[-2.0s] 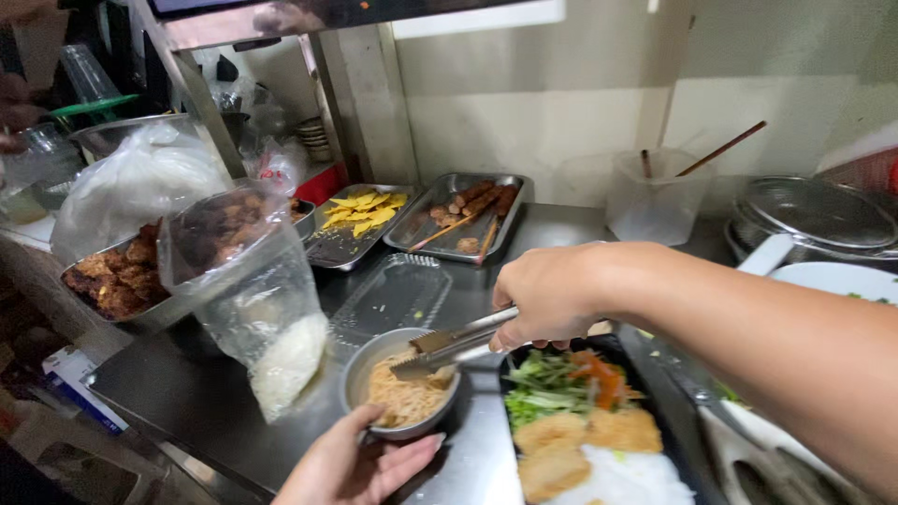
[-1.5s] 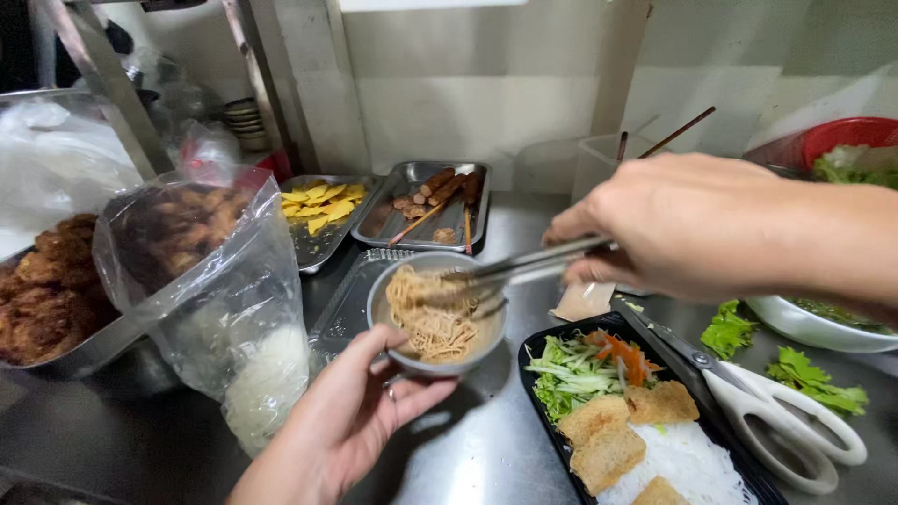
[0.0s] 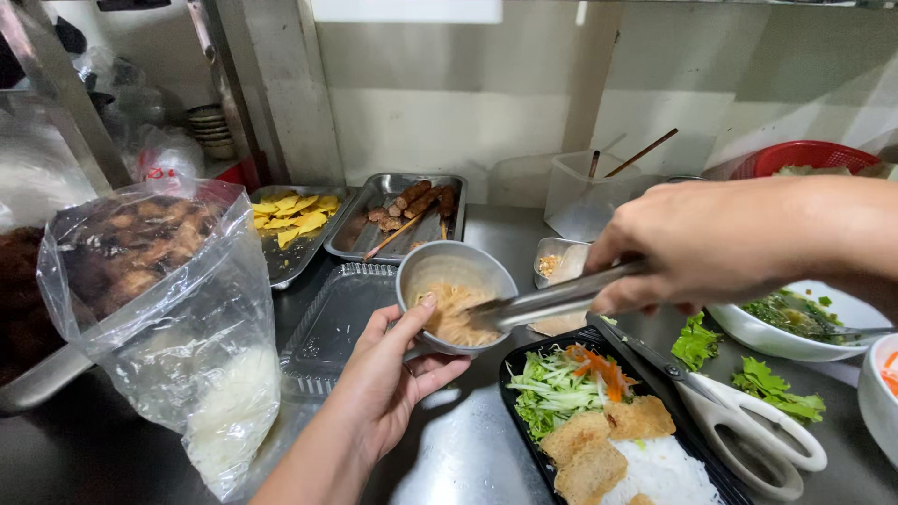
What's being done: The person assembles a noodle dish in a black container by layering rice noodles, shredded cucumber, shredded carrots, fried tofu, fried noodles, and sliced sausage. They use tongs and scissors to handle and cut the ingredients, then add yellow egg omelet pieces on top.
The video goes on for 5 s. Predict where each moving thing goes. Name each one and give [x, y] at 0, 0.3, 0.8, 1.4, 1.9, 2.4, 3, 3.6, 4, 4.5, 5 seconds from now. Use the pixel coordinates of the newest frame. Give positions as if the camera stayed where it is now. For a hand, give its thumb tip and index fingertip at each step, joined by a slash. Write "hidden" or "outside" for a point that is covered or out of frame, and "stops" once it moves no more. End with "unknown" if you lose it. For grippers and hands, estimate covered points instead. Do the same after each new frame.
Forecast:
metal serrated tongs: [568, 293] [569, 285] [542, 283] [622, 283] [690, 307] [737, 343] [698, 324] [743, 424] [687, 442] [777, 401] outside
small grey bowl: [456, 296] [447, 297] [459, 301] [505, 298] [534, 335] [555, 355] [529, 357] [546, 368] [556, 378] [553, 356] [544, 366]
clump of brown fried noodles: [456, 314] [450, 311] [465, 325] [514, 323] [569, 374] [586, 397] [552, 394] [571, 415] [578, 421] [586, 361] [670, 214]
left hand: [428, 303]/[425, 311] [411, 300]/[414, 314] [414, 295]/[427, 316] [462, 292]/[464, 311] [490, 329]/[488, 346] [503, 344]/[500, 367] [478, 350]/[481, 370] [497, 357]/[494, 379] [512, 370]/[507, 386] [504, 344]/[511, 365] [494, 358]/[501, 377]
right hand: [593, 310]/[597, 296] [591, 306]/[586, 278] [587, 293]/[587, 289] [661, 320]/[657, 272] [766, 357]/[773, 327] [814, 378]/[796, 341] [783, 355]/[769, 316] [735, 440]/[747, 459] [727, 488]/[718, 464] [750, 400]/[757, 439] outside/[851, 317]

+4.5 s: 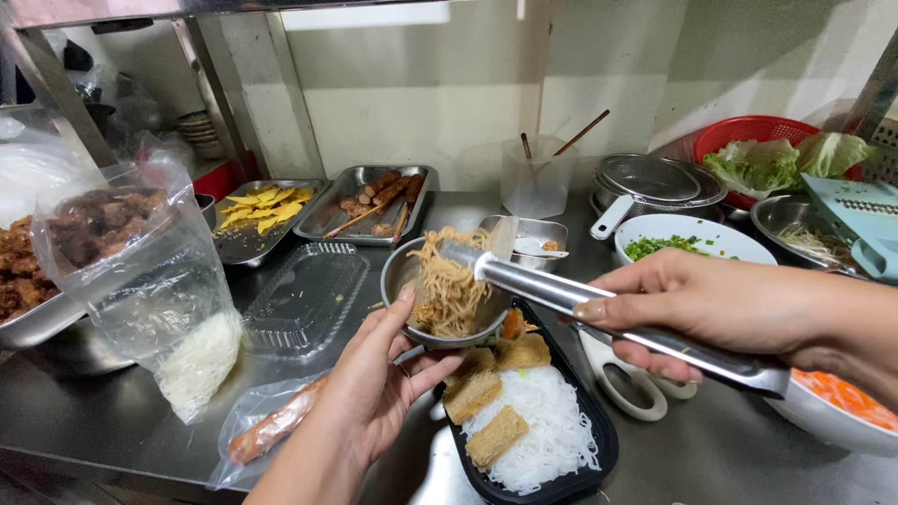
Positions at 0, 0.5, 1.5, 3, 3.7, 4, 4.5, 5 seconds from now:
metal serrated tongs: [610, 313] [708, 225] [646, 453] [729, 420] [692, 386] [629, 373] [591, 381] [605, 370]
small grey bowl: [445, 292] [448, 304] [426, 300] [395, 271] [414, 256] [391, 254] stops
clump of brown fried noodles: [449, 285] [511, 165] [552, 408] [560, 411] stops
orange sausage: [278, 421] [278, 421] [278, 421] [278, 421] [278, 421] [278, 421] [307, 408] [291, 394]
small clear plastic bag: [269, 428] [269, 428] [269, 428] [269, 428] [269, 428] [269, 428] [340, 415] [327, 383]
left hand: [405, 284]/[423, 307] [403, 299]/[421, 320] [377, 294]/[393, 309] [359, 274]/[375, 293] [384, 246]/[383, 283] [301, 400]/[241, 379] [317, 425]/[277, 410] [304, 407]/[290, 392]
right hand: [586, 312]/[600, 346] [709, 226]/[677, 244] outside/[682, 452] [794, 490]/[778, 455] [711, 415]/[705, 395] [670, 409]/[658, 401] [637, 418]/[628, 411] [642, 400]/[623, 379]

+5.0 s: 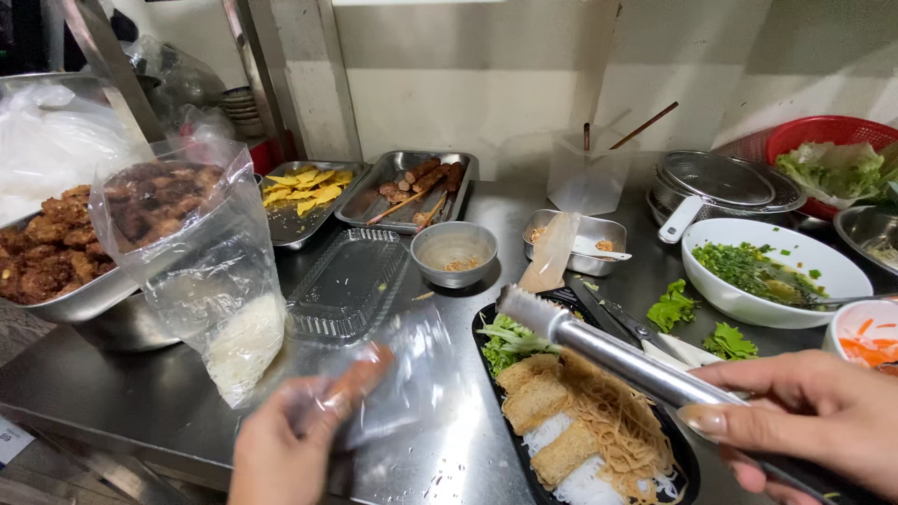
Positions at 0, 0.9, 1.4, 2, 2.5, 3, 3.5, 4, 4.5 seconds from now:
metal serrated tongs: [666, 386] [695, 224] [632, 283] [626, 288] [685, 287] [728, 298] [791, 332] [619, 378] [533, 374]
orange sausage: [348, 390] [383, 317] [418, 336] [434, 299] [486, 274] [510, 242] [606, 243] [514, 238] [556, 219]
small clear plastic bag: [386, 382] [397, 272] [441, 321] [458, 294] [503, 280] [494, 246] [400, 292] [392, 364] [392, 364]
left hand: [346, 398]/[331, 381] [327, 299]/[366, 291] [384, 298]/[413, 303] [403, 261]/[427, 269] [448, 236]/[463, 233] [432, 200]/[449, 207] [349, 299]/[348, 306] [420, 303]/[405, 308] [553, 307]/[561, 353]
right hand: [712, 424]/[685, 397] [746, 248]/[697, 244] [688, 321]/[635, 275] [683, 315]/[652, 297] [756, 313]/[721, 300] [754, 312]/[733, 324] [851, 355]/[782, 364] [640, 380]/[614, 402] [655, 371]/[642, 403]

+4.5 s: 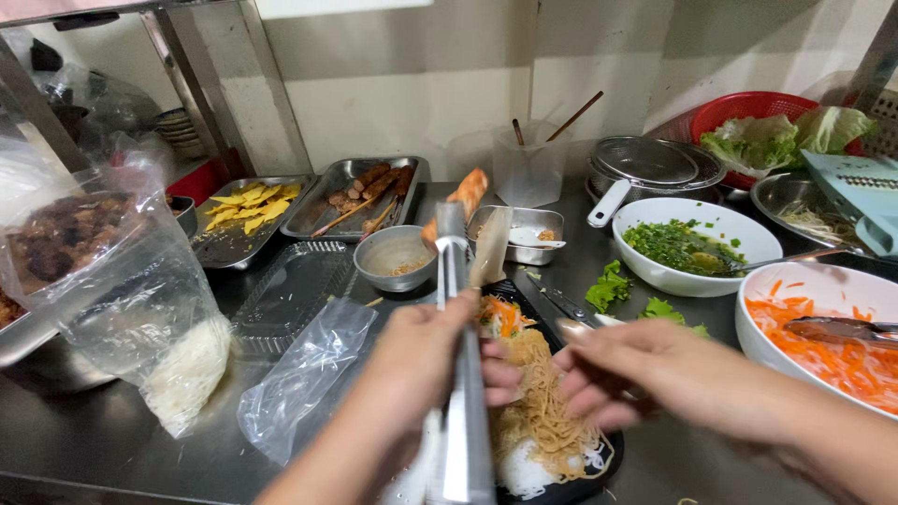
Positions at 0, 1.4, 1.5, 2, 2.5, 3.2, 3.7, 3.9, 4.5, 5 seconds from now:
metal serrated tongs: [460, 358] [286, 288] [282, 286] [281, 281] [295, 291] [317, 322] [380, 328] [400, 339] [424, 327] [449, 322]
orange sausage: [456, 206] [466, 211] [464, 209] [465, 213] [487, 226] [498, 274] [507, 225] [503, 230] [489, 232] [490, 228]
white-handled kitchen scissors: [582, 320] [655, 229] [651, 228] [664, 235] [671, 252] [633, 284] [633, 286] [627, 302] [621, 346] [583, 381]
left hand: [473, 291]/[486, 334] [315, 270]/[301, 315] [308, 267]/[297, 310] [311, 262]/[293, 311] [332, 273]/[303, 323] [357, 309]/[335, 348] [417, 294]/[412, 340] [436, 286]/[438, 337] [465, 270]/[458, 310] [482, 270]/[477, 311]
right hand: [575, 341]/[570, 373] [744, 356]/[659, 183] [737, 348]/[653, 183] [736, 322]/[672, 203] [720, 336]/[668, 225] [669, 332]/[613, 257] [618, 328]/[618, 269] [606, 343]/[621, 292] [595, 347]/[596, 286] [537, 383]/[587, 293]

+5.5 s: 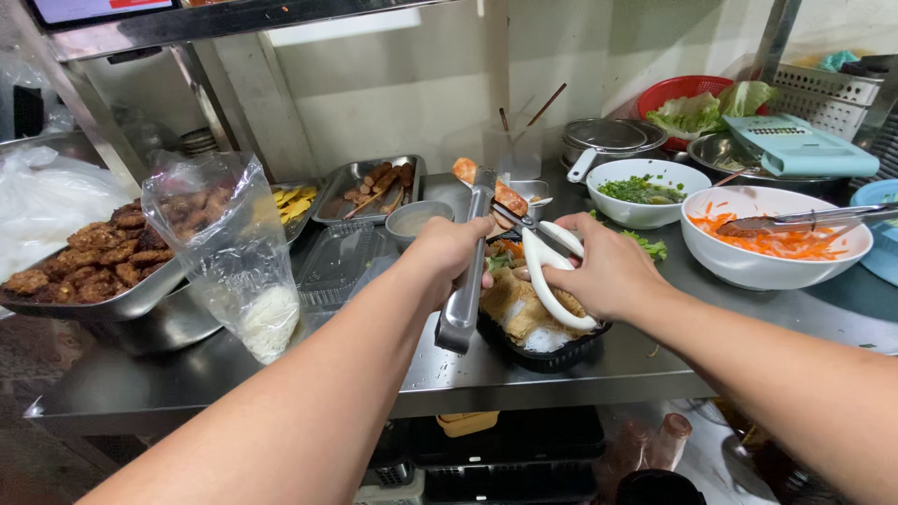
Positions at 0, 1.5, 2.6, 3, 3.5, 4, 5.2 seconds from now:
metal serrated tongs: [470, 261] [493, 267] [478, 283] [484, 310] [546, 290] [620, 337] [677, 335]
orange sausage: [490, 188] [509, 194] [521, 212] [524, 241] [504, 200] [529, 261] [556, 297]
white-handled kitchen scissors: [544, 257] [561, 245] [589, 244] [643, 302] [646, 292] stops
left hand: [491, 218]/[485, 250] [511, 221]/[511, 254] [506, 238]/[503, 267] [511, 263]/[511, 295] [527, 232]/[546, 260] [591, 269]/[584, 309] [530, 325]/[522, 332]
right hand: [536, 274]/[562, 228] [555, 263]/[577, 213] [600, 254]/[601, 222] [651, 322]/[660, 276] [549, 270]/[546, 292] [601, 309]/[593, 343] [673, 305]/[663, 342]

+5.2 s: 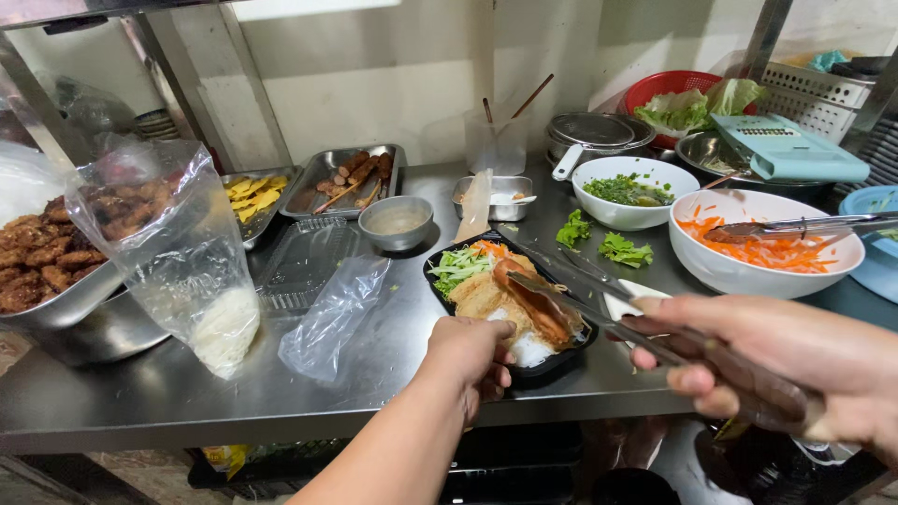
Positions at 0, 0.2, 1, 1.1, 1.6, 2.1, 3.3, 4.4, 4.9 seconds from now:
metal serrated tongs: [659, 344] [622, 343] [635, 350] [635, 332] [649, 308] [659, 346] [649, 349] [653, 328] [655, 320]
left hand: [509, 328]/[500, 336] [509, 344]/[504, 342] [500, 339]/[492, 338] [499, 338]/[491, 338] [495, 341]/[486, 339] [484, 343]/[480, 342] [475, 344]/[471, 348] [470, 343]/[466, 346] [468, 332]/[469, 336]
right hand: [656, 312]/[645, 350] [643, 378]/[641, 351] [658, 390]/[654, 333] [675, 382]/[670, 332] [678, 339]/[660, 305] [682, 380]/[675, 324] [675, 407]/[675, 340] [685, 364]/[687, 334] [692, 355]/[689, 328]

